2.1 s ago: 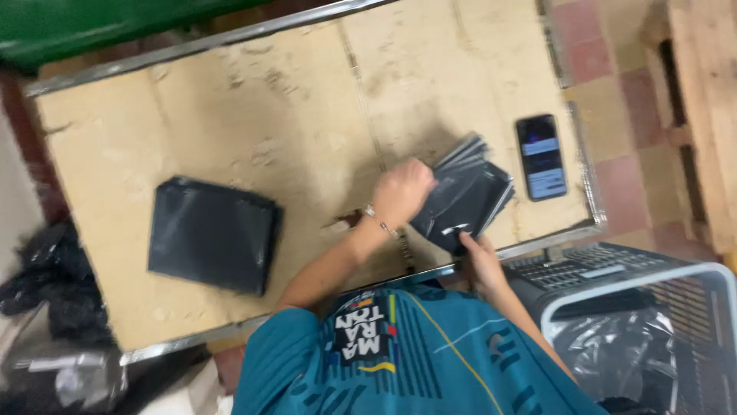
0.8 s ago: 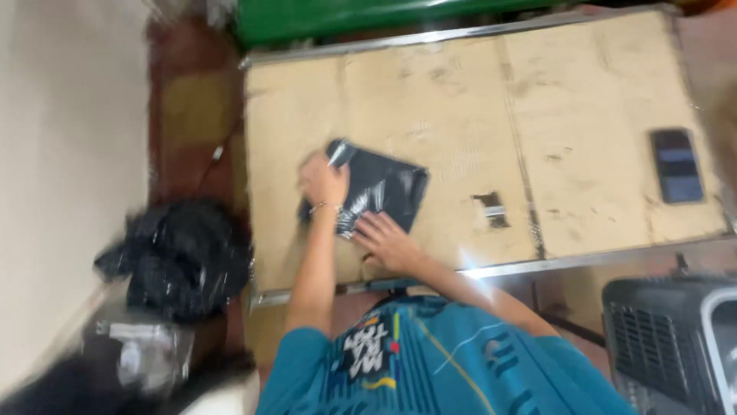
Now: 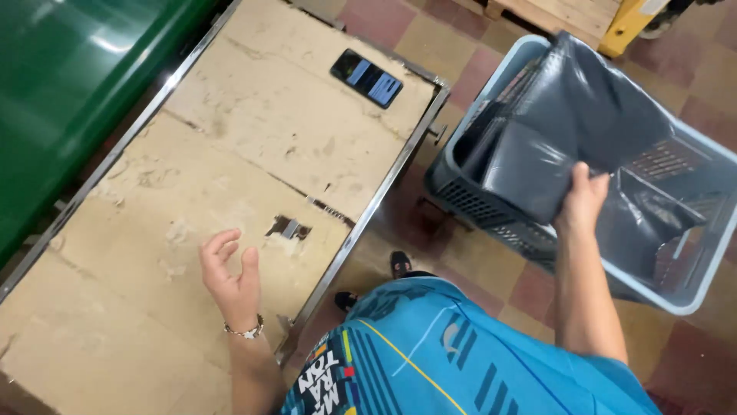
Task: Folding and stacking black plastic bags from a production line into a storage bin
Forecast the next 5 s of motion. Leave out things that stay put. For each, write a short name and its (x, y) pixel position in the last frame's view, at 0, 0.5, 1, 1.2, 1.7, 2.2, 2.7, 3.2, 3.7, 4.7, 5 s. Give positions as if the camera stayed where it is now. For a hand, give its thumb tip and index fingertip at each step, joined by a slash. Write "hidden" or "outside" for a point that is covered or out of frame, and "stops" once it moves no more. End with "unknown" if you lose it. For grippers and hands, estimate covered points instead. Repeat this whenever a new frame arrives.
black plastic bag bundle: (564, 133) (544, 139) hidden hidden hidden hidden hidden hidden hidden hidden hidden
black plastic bag bundle: hidden outside outside outside outside outside (48, 321) (73, 332) (137, 338) (167, 352) (164, 361)
black plastic bag bundle: hidden (55, 65) (90, 52) (116, 43) (114, 61) (156, 106) (241, 176) stops
left hand: (247, 247)/(234, 235) (187, 250)/(182, 252) (125, 285)/(123, 285) (90, 307)/(81, 297) (57, 258)/(53, 245) (122, 324)/(124, 312) (223, 333)/(212, 334) (247, 284)/(240, 276) outside outside outside
right hand: (581, 162)/(587, 155) (455, 155)/(472, 162) (188, 92)/(192, 79) (229, 38)/(232, 25) (220, 42)/(219, 11) (262, 117)/(265, 107) (223, 264)/(219, 239) (203, 267)/(210, 261) (270, 277)/(266, 262) (274, 254)/(282, 237) (269, 271)/(282, 250)

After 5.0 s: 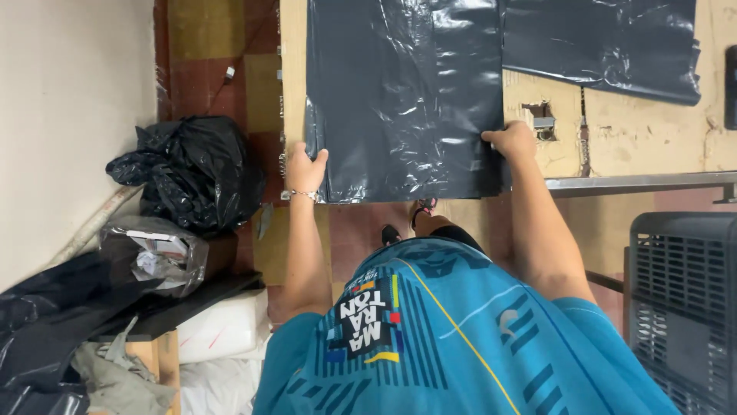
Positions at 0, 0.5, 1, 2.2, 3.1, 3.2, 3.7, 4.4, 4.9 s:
black plastic bag bundle: (405, 101) (405, 96) (400, 92) (447, 172) (418, 56) (416, 56) (416, 59) (415, 99) (412, 106)
left hand: (324, 151)/(307, 148) (317, 128)/(317, 149) (331, 125)/(307, 134) (288, 332)/(309, 304) (320, 12)/(309, 14) (320, 8)/(310, 11) (381, 36)/(411, 48) (384, 88)/(365, 59) (373, 174)/(360, 142)
right hand: (480, 137)/(500, 135) (486, 74)/(484, 72) (463, 140)/(481, 134) (657, 251)/(626, 224) outside outside outside (439, 107)/(440, 73) (436, 126)/(440, 91)

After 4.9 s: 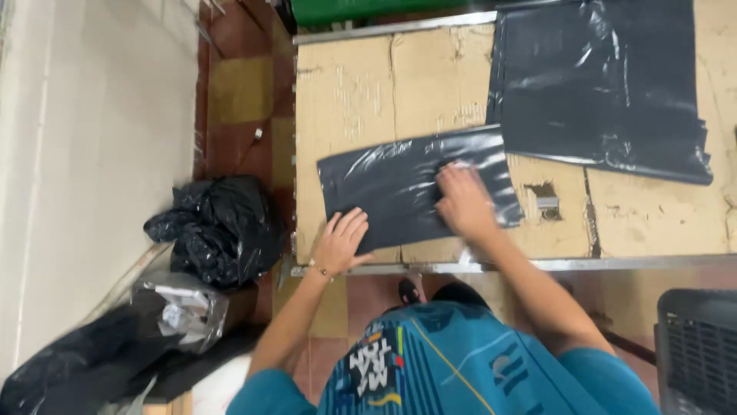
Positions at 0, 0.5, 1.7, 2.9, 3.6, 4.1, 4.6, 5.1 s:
black plastic bag bundle: (415, 190) (434, 197) (380, 192) stops
black plastic bag bundle: (599, 86) (599, 86) (538, 96) (526, 162) (547, 154) (507, 148) (507, 149) (525, 154)
left hand: (379, 252)/(366, 221) (377, 173)/(390, 199) (517, 123)/(508, 126) (477, 210)/(461, 204) (526, 217)/(542, 206) (474, 72)/(462, 69) (585, 130)/(584, 114) (492, 78)/(530, 105)
right hand: (439, 205)/(441, 173) (457, 236)/(450, 232) (653, 181)/(664, 177) (634, 250)/(652, 243) outside (626, 43)/(646, 32) (625, 41)/(665, 37) (680, 70)/(689, 65)

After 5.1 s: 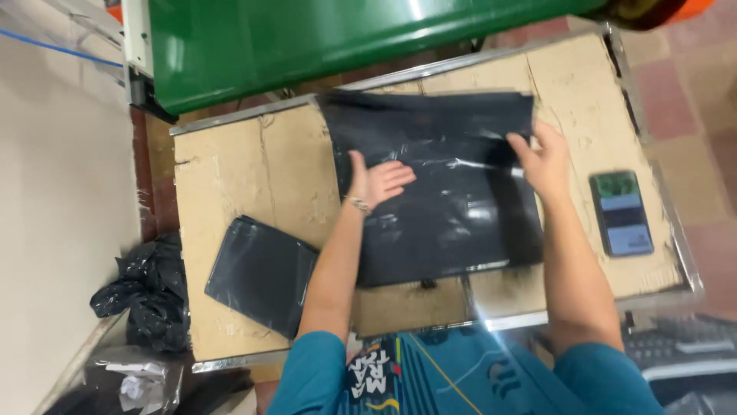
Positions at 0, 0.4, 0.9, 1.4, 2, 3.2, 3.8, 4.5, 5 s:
black plastic bag bundle: (260, 274) (260, 274) (260, 274) (260, 274) (260, 274) (286, 270) (271, 318) outside hidden
black plastic bag bundle: (440, 187) (446, 221) (442, 223) (441, 227) (498, 244) (270, 273) (253, 329) outside outside
left hand: (354, 150)/(403, 165) (351, 191)/(345, 182) (364, 276)/(373, 256) (381, 286)/(368, 275) (449, 202)/(446, 231) (242, 258)/(227, 255) (251, 303)/(241, 289) (364, 363)/(361, 350) (372, 170)/(360, 168)
right hand: (511, 139)/(518, 134) (536, 224)/(528, 216) (538, 259)/(529, 236) (533, 262)/(525, 253) (504, 291)/(495, 300) (316, 291)/(316, 275) (294, 315)/(307, 255) outside (595, 212)/(618, 201)

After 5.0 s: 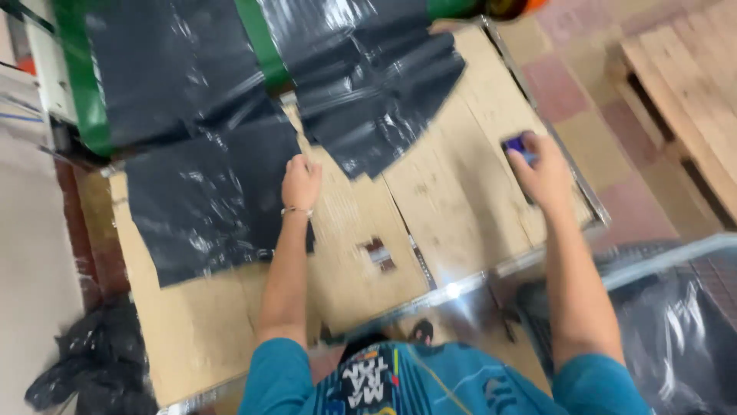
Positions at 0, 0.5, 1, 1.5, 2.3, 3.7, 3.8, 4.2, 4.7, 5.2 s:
black plastic bag bundle: (363, 75) (373, 76) (398, 151) (413, 199) (392, 151) (388, 147) (390, 149) (392, 146) (388, 149) (397, 165)
left hand: (318, 164)/(306, 165) (318, 129)/(317, 130) (311, 185)/(313, 207) (332, 264)/(311, 248) (309, 109)/(311, 122) (343, 247)/(333, 245) (343, 242)/(333, 239) (353, 245)/(326, 236) (398, 178)/(389, 159) (311, 155)/(345, 153)
right hand: (513, 155)/(530, 143) (458, 83)/(464, 79) (479, 144)/(483, 155) (506, 211)/(525, 172) (439, 86)/(448, 82) (475, 202)/(495, 194) (478, 197)/(495, 189) (496, 199)/(505, 182) (416, 91)/(408, 64) (435, 112)/(437, 105)

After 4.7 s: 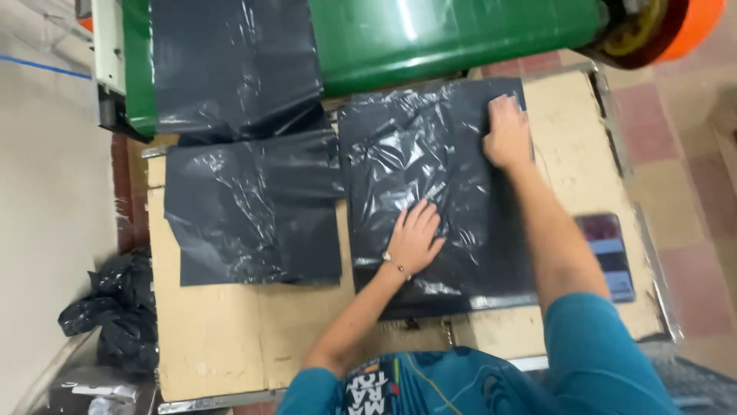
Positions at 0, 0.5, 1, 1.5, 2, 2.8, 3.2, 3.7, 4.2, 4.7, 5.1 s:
black plastic bag bundle: (248, 144) (248, 144) (248, 144) (248, 144) (248, 144) (268, 166) (262, 169) (277, 169) (247, 173) (296, 210) (284, 225)
black plastic bag bundle: (440, 198) (446, 225) (460, 264) (455, 281) (495, 289) (459, 296) stops
left hand: (443, 236)/(439, 213) (354, 187)/(392, 188) (385, 227)/(367, 208) (401, 325)/(395, 289) (445, 250)/(448, 262) (279, 265)/(266, 252) (256, 289)/(269, 283) (239, 280)/(249, 288) (264, 311)/(269, 313) (239, 198)/(252, 187) (186, 283)/(189, 277)
right hand: (488, 133)/(487, 101) (506, 177)/(511, 171) (509, 288)/(504, 246) (462, 287)/(465, 253) (502, 326)/(501, 324) (315, 191)/(336, 184) (290, 215)/(299, 201) (312, 178)/(334, 179) (252, 246)/(260, 210) (331, 186)/(339, 182) (328, 240)/(330, 240)

